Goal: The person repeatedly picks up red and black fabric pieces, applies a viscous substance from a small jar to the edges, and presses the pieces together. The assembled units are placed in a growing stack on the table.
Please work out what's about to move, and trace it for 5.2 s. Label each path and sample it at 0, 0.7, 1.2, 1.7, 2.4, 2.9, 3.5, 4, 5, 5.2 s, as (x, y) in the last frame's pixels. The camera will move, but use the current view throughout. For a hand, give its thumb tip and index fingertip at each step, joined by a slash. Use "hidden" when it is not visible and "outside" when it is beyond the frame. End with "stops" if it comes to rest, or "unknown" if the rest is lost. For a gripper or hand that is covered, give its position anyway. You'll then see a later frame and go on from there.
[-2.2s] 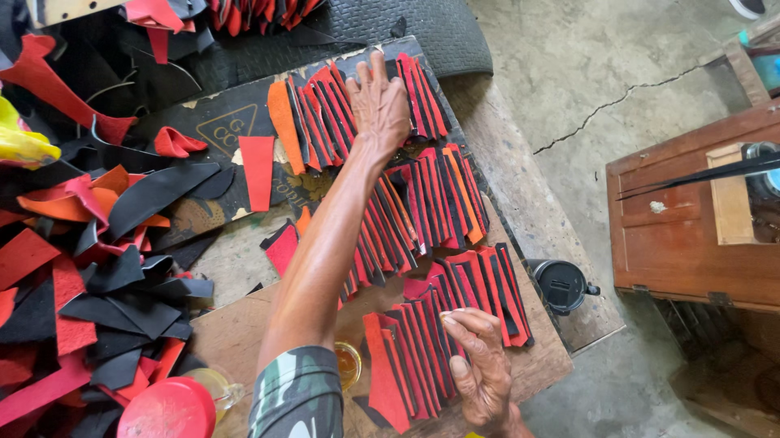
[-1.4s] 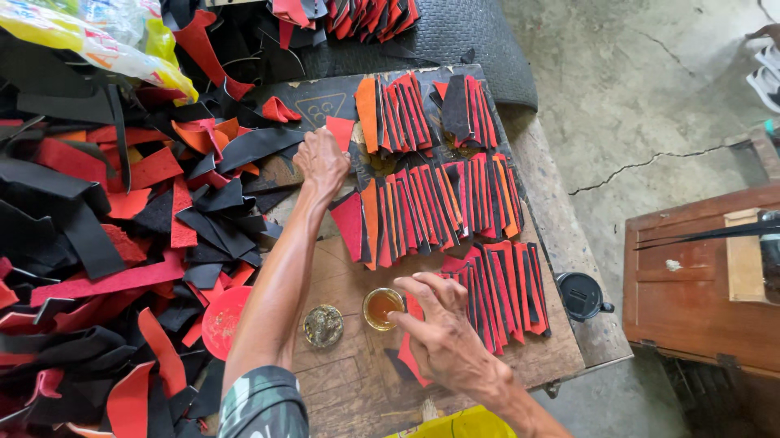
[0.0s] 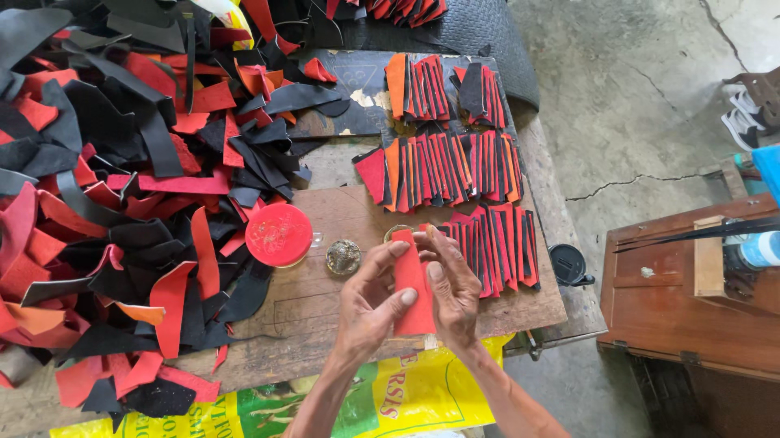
red tapered fabric piece: (412, 282) (413, 289) (395, 267) (390, 264) (397, 282) (398, 274) (388, 259) (389, 258) stops
left hand: (414, 295)/(405, 249) (420, 306)/(409, 247) (405, 284)/(380, 226) (404, 282)/(371, 216) (403, 297)/(393, 240) (406, 287)/(390, 232) (398, 271)/(373, 218) stops
right hand: (429, 267)/(431, 229) (434, 277)/(423, 246) (424, 299)/(414, 271) (410, 306)/(411, 280) (446, 277)/(421, 232) (433, 279)/(414, 245) (425, 302)/(407, 269) (410, 302)/(411, 270) (455, 298)/(441, 267) (451, 297)/(415, 254)

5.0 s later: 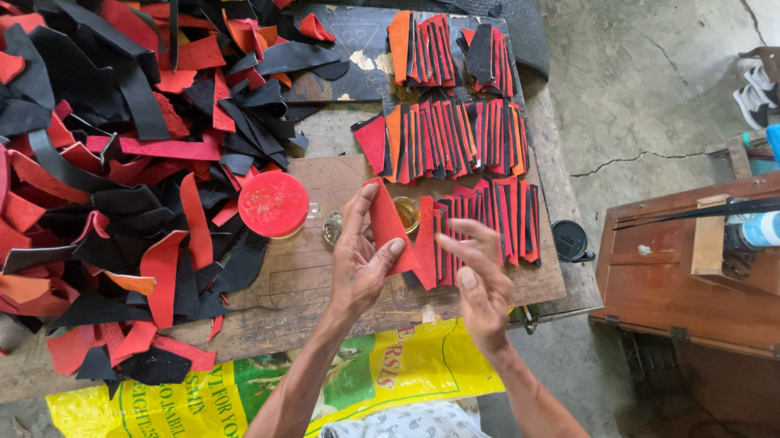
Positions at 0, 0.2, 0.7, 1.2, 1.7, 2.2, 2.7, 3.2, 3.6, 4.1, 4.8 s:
red tapered fabric piece: (389, 227) (395, 228) (393, 227) (392, 230) (390, 220) (471, 58) (479, 64) (473, 60) stops
red-lidded jar with handle: (274, 206) (274, 206) (274, 206) (274, 206) (274, 206) (274, 206) (274, 206) (274, 206) (274, 206) (280, 207) (334, 104)
glue-crusted yellow jar lid: (333, 229) (333, 229) (333, 229) (333, 229) (333, 229) (333, 229) (333, 229) (333, 229) (334, 235) (341, 259) (368, 256)
left hand: (404, 242)/(372, 184) (407, 243)/(377, 185) (406, 244)/(375, 186) (403, 240)/(371, 184) (402, 228)/(372, 180) (461, 60)/(473, 34) (468, 73)/(474, 57) (463, 27)/(467, 3) (270, 252)/(257, 218) (280, 232)/(301, 176) (350, 132)/(341, 60)
right hand: (462, 277)/(449, 245) (458, 276)/(420, 231) (450, 279)/(416, 237) (434, 283)/(415, 243) (436, 297)/(427, 246) (524, 240)/(530, 203) (497, 233)/(523, 197) (457, 263)/(468, 221) (329, 274)/(331, 221) (342, 288)/(333, 251) (380, 287)/(373, 253)

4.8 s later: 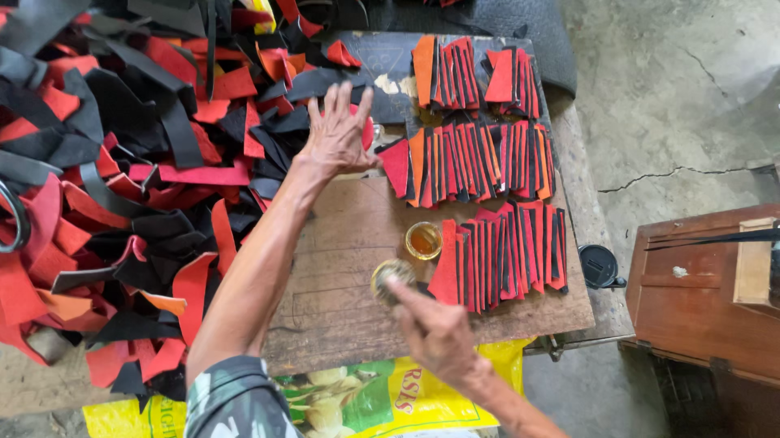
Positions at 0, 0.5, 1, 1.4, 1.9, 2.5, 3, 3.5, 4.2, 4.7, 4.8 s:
red-lidded jar with handle: (358, 131) (340, 144) stops
small glass glue jar: (423, 241) (413, 249) (399, 311) (389, 351) (370, 355) (383, 371) (393, 363) (397, 354) (401, 348) (396, 361) (400, 368)
glue-crusted yellow jar lid: (392, 281) (418, 235) (415, 281) (405, 303) (388, 294) (392, 334) (400, 330) (408, 308) (413, 316) (408, 326) (412, 333)
left hand: (374, 157)/(365, 90) (412, 265)/(404, 210) (424, 333)/(422, 296) (419, 370)/(418, 335) (403, 331)/(363, 298) (416, 372)/(408, 323) (414, 361)/(398, 321) (416, 339)/(383, 297) (412, 348)/(399, 305) (433, 362)/(416, 318) (435, 367)/(420, 321)
right hand: (404, 312)/(397, 279) (419, 259)/(414, 228) (430, 314)/(420, 273) (424, 334)/(405, 292) (400, 329)/(400, 291) (409, 370)/(405, 330) (427, 351)/(420, 344) (419, 341)/(425, 318) (432, 350)/(423, 326) (418, 371)/(415, 337) (427, 382)/(418, 344)

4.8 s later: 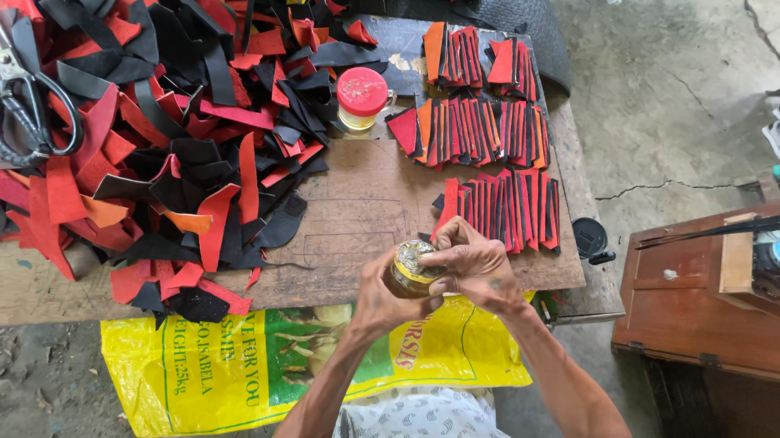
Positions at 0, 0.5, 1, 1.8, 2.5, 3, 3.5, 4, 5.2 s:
small glass glue jar: (408, 275) (412, 272) (409, 286) (421, 305) (423, 302) (431, 317) (420, 283) (415, 294) (353, 146)
glue-crusted yellow jar lid: (418, 260) (415, 253) (419, 272) (425, 289) (437, 285) (439, 282) (428, 269) (421, 278) (354, 134)
left hand: (438, 292)/(426, 254) (441, 299)/(418, 254) (423, 309)/(428, 276) (421, 335)/(440, 310) (424, 326)/(443, 306) (419, 325)/(462, 301) (430, 304)/(431, 272) (433, 313)/(434, 280) (378, 159)/(327, 124)
right hand: (431, 298)/(424, 262) (438, 269)/(431, 256) (446, 307)/(428, 281) (448, 285)/(448, 279) (471, 281)/(456, 271) (463, 296)/(458, 285) (447, 283)/(448, 265) (455, 286)/(453, 285) (495, 277)/(491, 288)

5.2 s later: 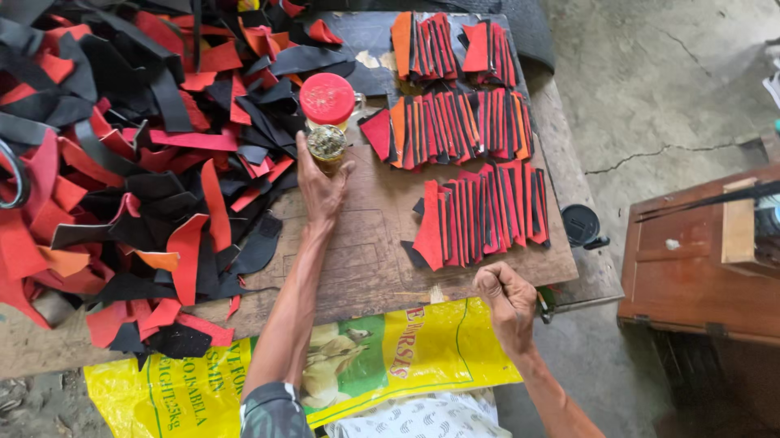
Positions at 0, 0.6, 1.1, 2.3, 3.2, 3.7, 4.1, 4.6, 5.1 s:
long angular red fabric piece: (429, 229) (429, 229) (438, 219) (362, 249) (350, 254) (361, 277) (373, 271) (369, 255) (369, 252)
notched black fabric piece: (413, 253) (413, 253) (425, 205) (398, 269) (446, 261) (416, 263) (409, 257) (405, 249) (402, 246)
left hand: (355, 163)/(297, 133) (436, 263)/(437, 227) (429, 269)/(437, 235) (365, 242)/(374, 233) (347, 243)/(322, 209) (379, 274)/(372, 248) (390, 284)/(385, 235) (379, 263)/(367, 208) (380, 265)/(380, 214)
right hand: (485, 278)/(482, 289) (468, 238)/(477, 205) (455, 243)/(462, 209) (456, 238)/(449, 228) (474, 260)/(499, 227) (427, 273)/(431, 252) (428, 266)/(427, 246) (425, 260)/(425, 238) (421, 256)/(423, 233)

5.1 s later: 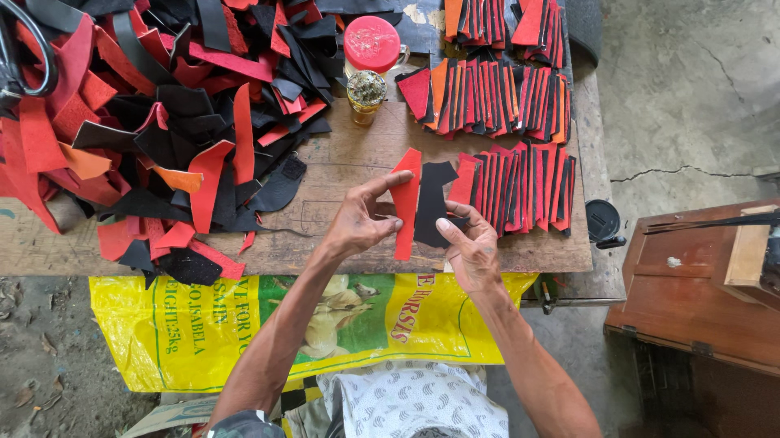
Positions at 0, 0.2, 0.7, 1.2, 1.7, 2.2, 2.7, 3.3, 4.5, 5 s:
long angular red fabric piece: (406, 198) (406, 198) (406, 196) (406, 198) (402, 195) (409, 204) (405, 206) (402, 213) (404, 237) (402, 242)
notched black fabric piece: (434, 203) (433, 203) (433, 200) (433, 201) (435, 199) (436, 205) (436, 208) (432, 220) (433, 247) (432, 253)
left hand: (400, 225)/(408, 175) (400, 226)/(408, 173) (400, 222)/(410, 168) (404, 226)/(411, 174) (407, 231)/(403, 174) (408, 235)/(412, 181) (409, 233)/(407, 181) (406, 229)/(405, 193) (412, 241)/(406, 209) (409, 235)/(403, 211)
right hand: (441, 224)/(446, 203) (442, 225)/(446, 204) (443, 221)/(447, 200) (439, 223)/(444, 199) (429, 229)/(448, 200) (427, 239)/(429, 211) (425, 239)/(430, 209) (422, 244)/(428, 211) (426, 243)/(427, 221) (425, 239)/(427, 219)

